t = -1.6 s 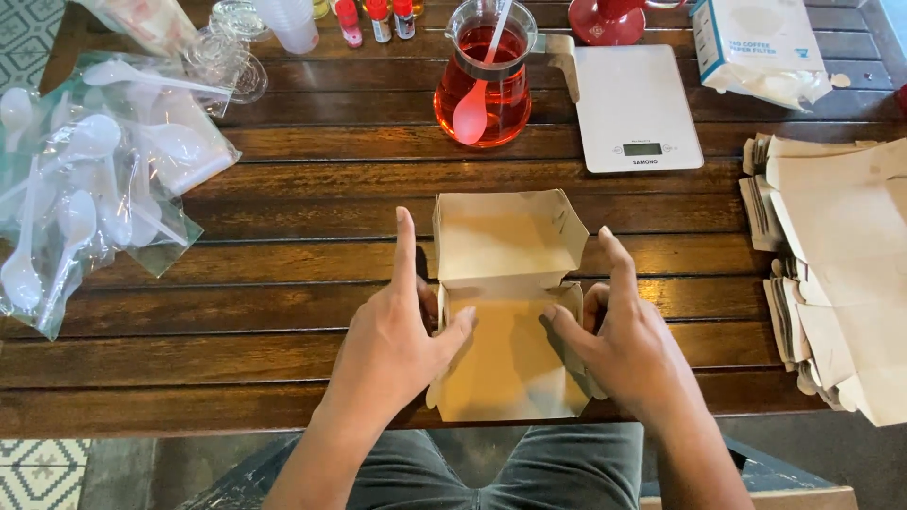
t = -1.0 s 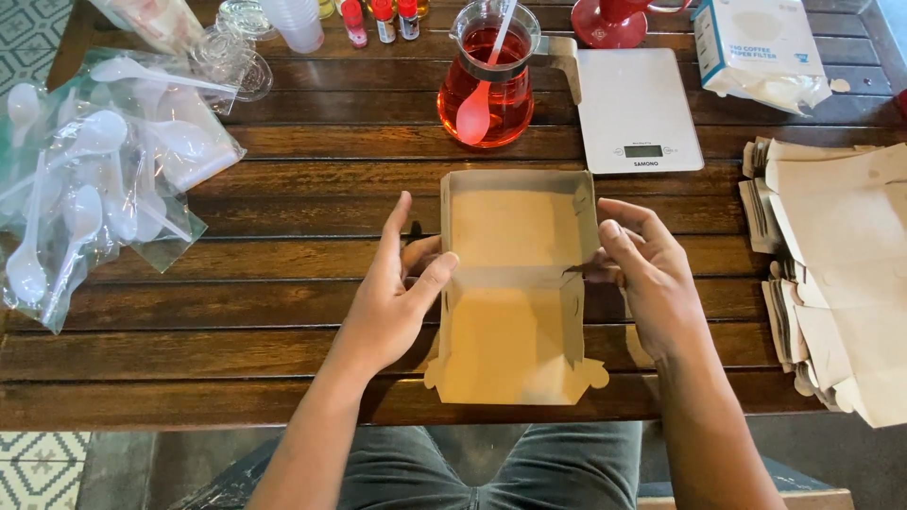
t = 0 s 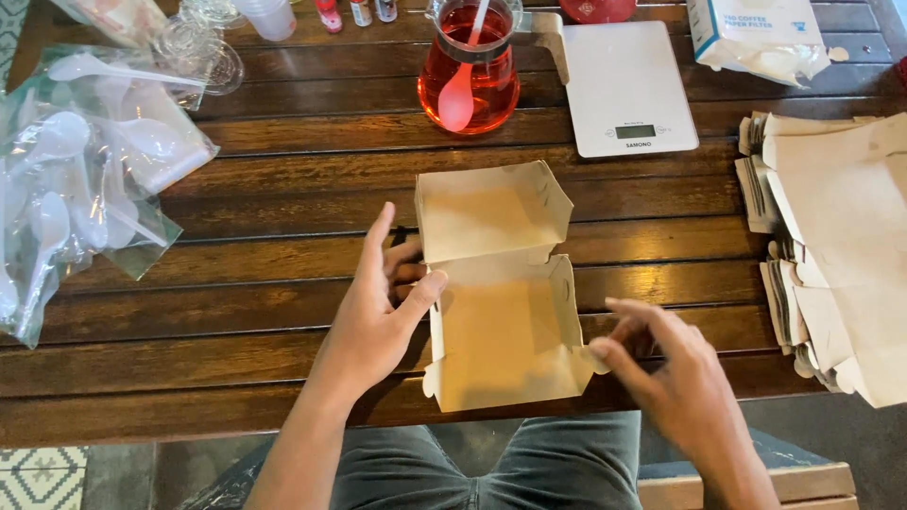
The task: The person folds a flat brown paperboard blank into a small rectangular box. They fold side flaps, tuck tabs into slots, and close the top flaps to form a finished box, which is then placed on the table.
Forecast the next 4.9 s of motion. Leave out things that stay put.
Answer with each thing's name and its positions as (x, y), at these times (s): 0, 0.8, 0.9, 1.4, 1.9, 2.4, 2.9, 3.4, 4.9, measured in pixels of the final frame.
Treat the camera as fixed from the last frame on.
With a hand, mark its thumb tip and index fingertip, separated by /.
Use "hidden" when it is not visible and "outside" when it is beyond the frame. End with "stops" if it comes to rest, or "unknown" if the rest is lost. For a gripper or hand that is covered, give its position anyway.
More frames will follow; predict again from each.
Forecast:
brown paperboard clamshell box: (500, 283) (493, 268) (493, 266) (494, 259) (494, 257) (493, 257) (497, 255) (495, 255) (497, 263)
left hand: (439, 275)/(387, 207) (588, 333)/(552, 252) (590, 329)/(549, 247) (561, 319)/(533, 234) (553, 306)/(502, 216) (555, 310)/(515, 226) (565, 304)/(535, 224) (577, 310)/(545, 222) (414, 343)/(418, 306)
right hand: (595, 353)/(608, 306) (575, 366)/(607, 299) (577, 355)/(584, 312) (563, 361)/(574, 309) (565, 358)/(567, 330) (566, 357)/(562, 328) (582, 356)/(573, 332) (576, 351)/(580, 317) (608, 361)/(614, 337)

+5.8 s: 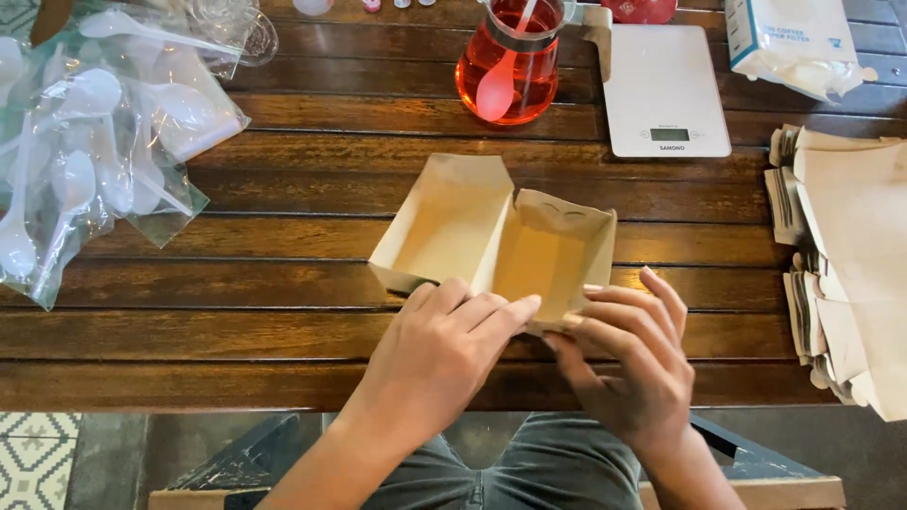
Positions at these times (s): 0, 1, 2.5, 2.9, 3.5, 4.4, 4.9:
brown paperboard clamshell box: (496, 246) (493, 246) (507, 248) (503, 253) (505, 248) (516, 247) (526, 247)
left hand: (507, 330)/(533, 300) (530, 302)/(528, 305) (535, 324)/(544, 325) (508, 337)/(521, 352) (446, 319)/(424, 270) (434, 173)/(392, 163) (454, 227)/(403, 135)
right hand: (550, 333)/(570, 328) (564, 333)/(565, 343) (570, 342)/(604, 331) (587, 335)/(613, 304) (587, 304)/(586, 250) (595, 212)/(595, 206) (622, 204)/(616, 179)

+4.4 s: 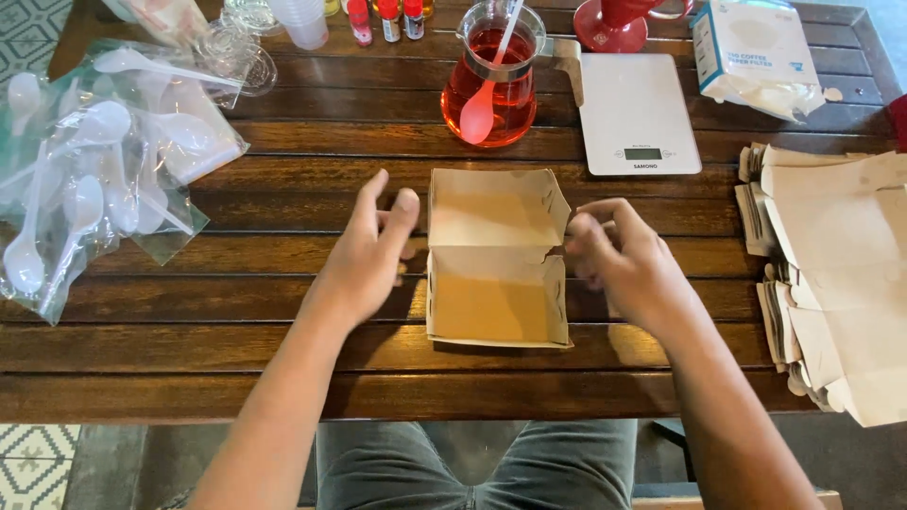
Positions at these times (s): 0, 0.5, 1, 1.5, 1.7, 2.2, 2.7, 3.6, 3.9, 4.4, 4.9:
brown paperboard clamshell box: (497, 258) (506, 258) (512, 296) (504, 306) (509, 294) (521, 140) (521, 128) (527, 133) (527, 130) (538, 133) (485, 184)
left hand: (415, 189)/(381, 181) (436, 239)/(389, 156) (425, 306)/(433, 231) (429, 350)/(452, 287) (462, 371)/(450, 287) (510, 234)/(482, 126) (489, 194)/(482, 134) (482, 208)/(475, 134) (489, 204)/(473, 131) (495, 200)/(477, 120) (491, 188)/(475, 135)
right hand: (572, 224)/(574, 219) (596, 216)/(592, 193) (605, 318)/(584, 251) (559, 371)/(571, 283) (568, 337)/(600, 259) (511, 254)/(553, 116) (513, 206)/(546, 111) (508, 210)/(557, 114) (509, 209)/(558, 113) (492, 216)/(565, 112) (491, 288)/(516, 158)

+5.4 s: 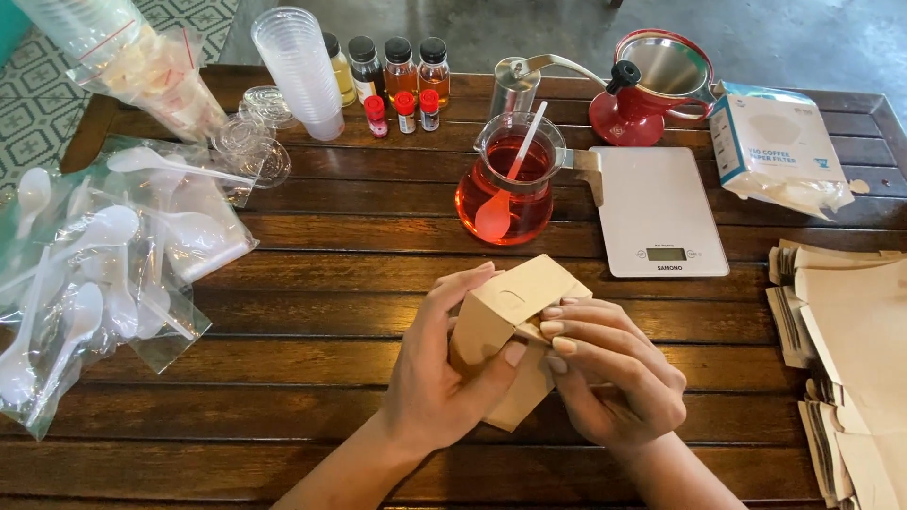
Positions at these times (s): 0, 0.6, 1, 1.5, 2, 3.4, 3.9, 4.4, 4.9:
brown paperboard clamshell box: (516, 337) (547, 344) (576, 352) (538, 324) (527, 317) (519, 299) (508, 292) (335, 214) (345, 203)
left hand: (515, 350)/(487, 275) (561, 412)/(512, 274) (576, 468)/(531, 284) (504, 359)/(465, 245) (476, 333)/(459, 274) (466, 315)/(434, 218) (458, 285)/(442, 215) (298, 214)/(285, 195) (402, 237)/(348, 192)
right hand: (551, 356)/(560, 346) (609, 358)/(611, 352) (689, 407)/(684, 361) (577, 382)/(602, 267) (601, 348)/(606, 259) (566, 310)/(611, 227) (576, 300)/(588, 229) (539, 325)/(545, 254) (525, 333)/(527, 267)

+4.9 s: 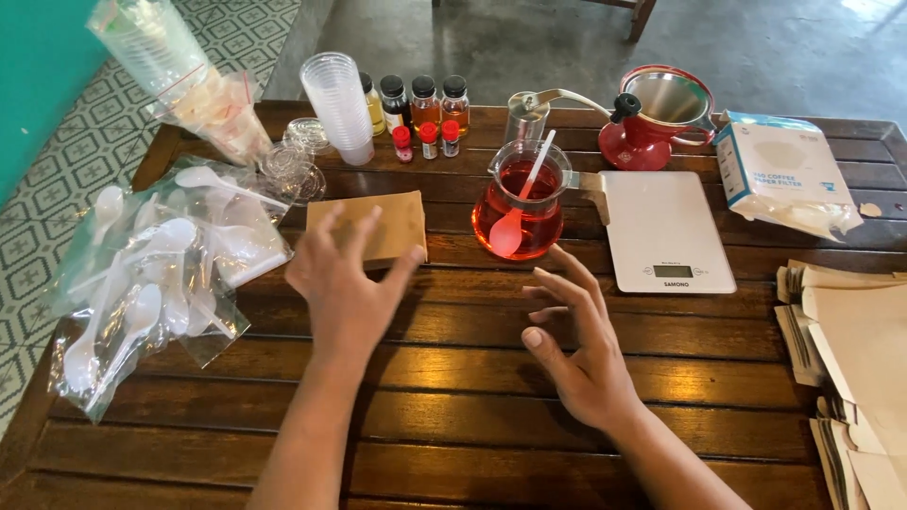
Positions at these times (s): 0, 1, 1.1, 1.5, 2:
left hand: (423, 249)/(377, 209) (455, 272)/(398, 202) (430, 261)/(391, 199) (425, 253)/(403, 199) (484, 295)/(484, 257)
right hand: (532, 334)/(535, 275) (515, 338)/(513, 293) (512, 341)/(510, 298) (642, 255)/(652, 241) (693, 263)/(727, 234)

